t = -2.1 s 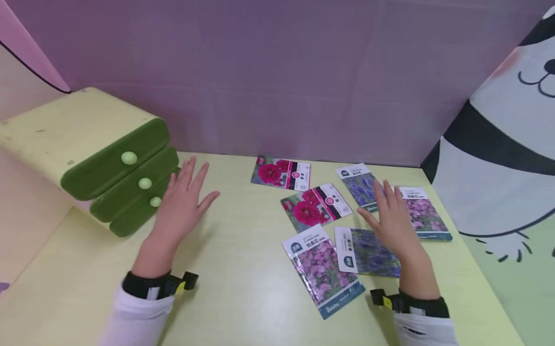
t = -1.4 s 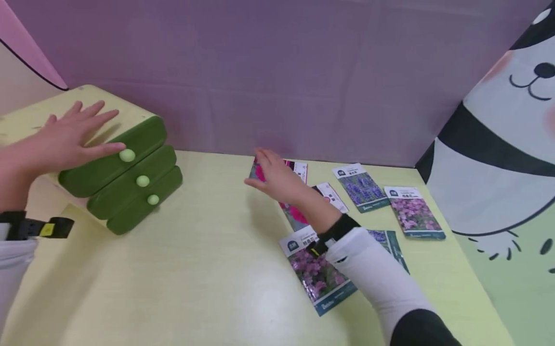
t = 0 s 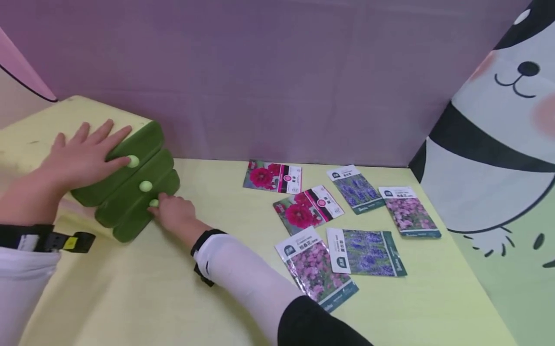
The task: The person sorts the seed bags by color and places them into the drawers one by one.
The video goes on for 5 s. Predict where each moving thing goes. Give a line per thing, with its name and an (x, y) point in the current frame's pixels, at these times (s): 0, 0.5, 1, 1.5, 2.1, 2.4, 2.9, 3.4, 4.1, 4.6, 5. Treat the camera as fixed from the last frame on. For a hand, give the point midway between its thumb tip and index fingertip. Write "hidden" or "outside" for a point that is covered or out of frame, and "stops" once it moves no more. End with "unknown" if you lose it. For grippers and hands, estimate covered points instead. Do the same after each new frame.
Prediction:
green drawer with round knob: (145, 210) (147, 211) (150, 214) (151, 214) (155, 208) (160, 209) (171, 215) (176, 218) stops
green drawer with round knob: (135, 190) (135, 190) (141, 190) (148, 186) stops
left hand: (133, 140) (131, 137) (130, 139) (138, 158) (125, 154) stops
right hand: (156, 206) (159, 205) (163, 206) (165, 206) (168, 210) (179, 216) (202, 225) (214, 232) (292, 195) (307, 201) (307, 205)

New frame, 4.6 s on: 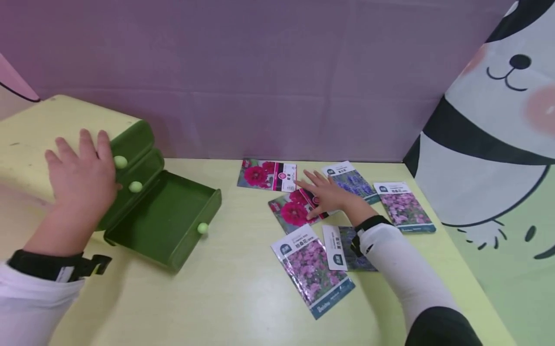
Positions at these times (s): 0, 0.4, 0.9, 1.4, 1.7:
red flower seed packet: (300, 209) (301, 209) (308, 205) (315, 195) (316, 183)
right hand: (303, 199) (302, 203) (306, 199) (321, 183) (330, 171)

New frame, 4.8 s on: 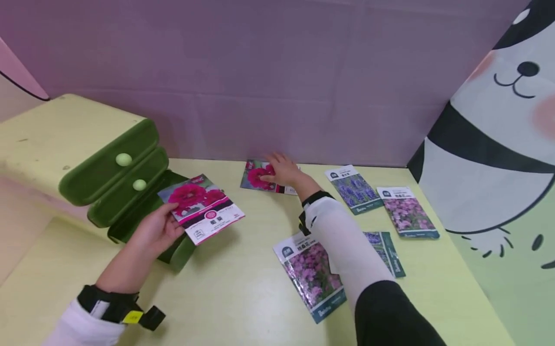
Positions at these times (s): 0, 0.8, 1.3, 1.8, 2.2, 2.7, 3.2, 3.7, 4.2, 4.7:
red flower seed packet: (201, 209) (172, 211) (172, 212) (172, 213) (174, 214) (177, 215) (159, 215) stops
red flower seed packet: (265, 178) (265, 178) (266, 179) (268, 182) (273, 182) (275, 181) (276, 177) (250, 189) (228, 209) (222, 210)
left hand: (183, 200) (153, 209) unknown
right hand: (264, 166) (269, 172) (268, 174) (273, 176) (276, 174) (281, 171) (288, 165) (268, 176) (247, 195) (242, 192)

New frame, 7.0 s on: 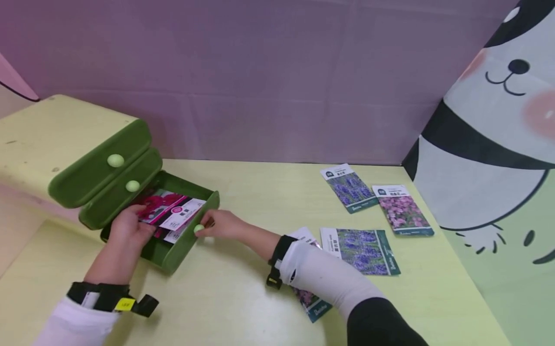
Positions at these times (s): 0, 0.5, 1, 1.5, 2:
left hand: (149, 202) (151, 197) (161, 192) (144, 132) (101, 115)

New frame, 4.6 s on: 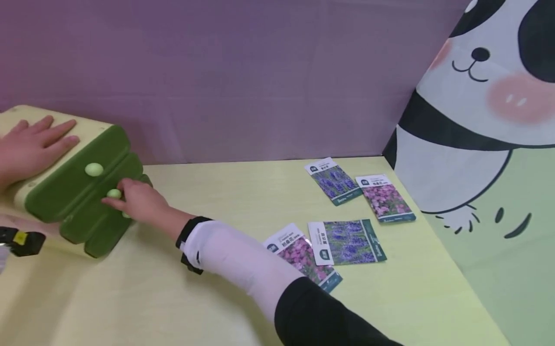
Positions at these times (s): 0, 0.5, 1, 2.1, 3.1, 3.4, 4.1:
green drawer with round knob: (101, 202) (106, 201) (117, 203) (129, 207) stops
right hand: (113, 199) (122, 199) (145, 206) (171, 211) (167, 213) (167, 213) (298, 169)

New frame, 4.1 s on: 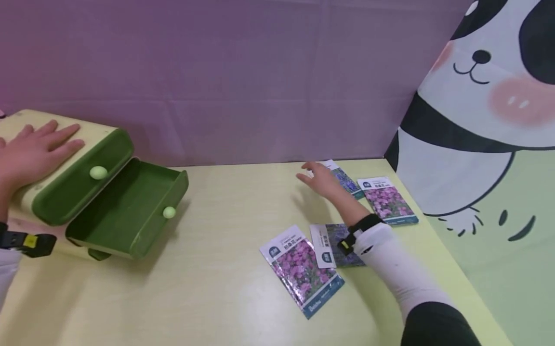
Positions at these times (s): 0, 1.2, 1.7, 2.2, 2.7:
lavender seed packet: (343, 181) (332, 183) (330, 180) (331, 178) hidden
right hand: (300, 171) (339, 180) (337, 177) (338, 167) unknown

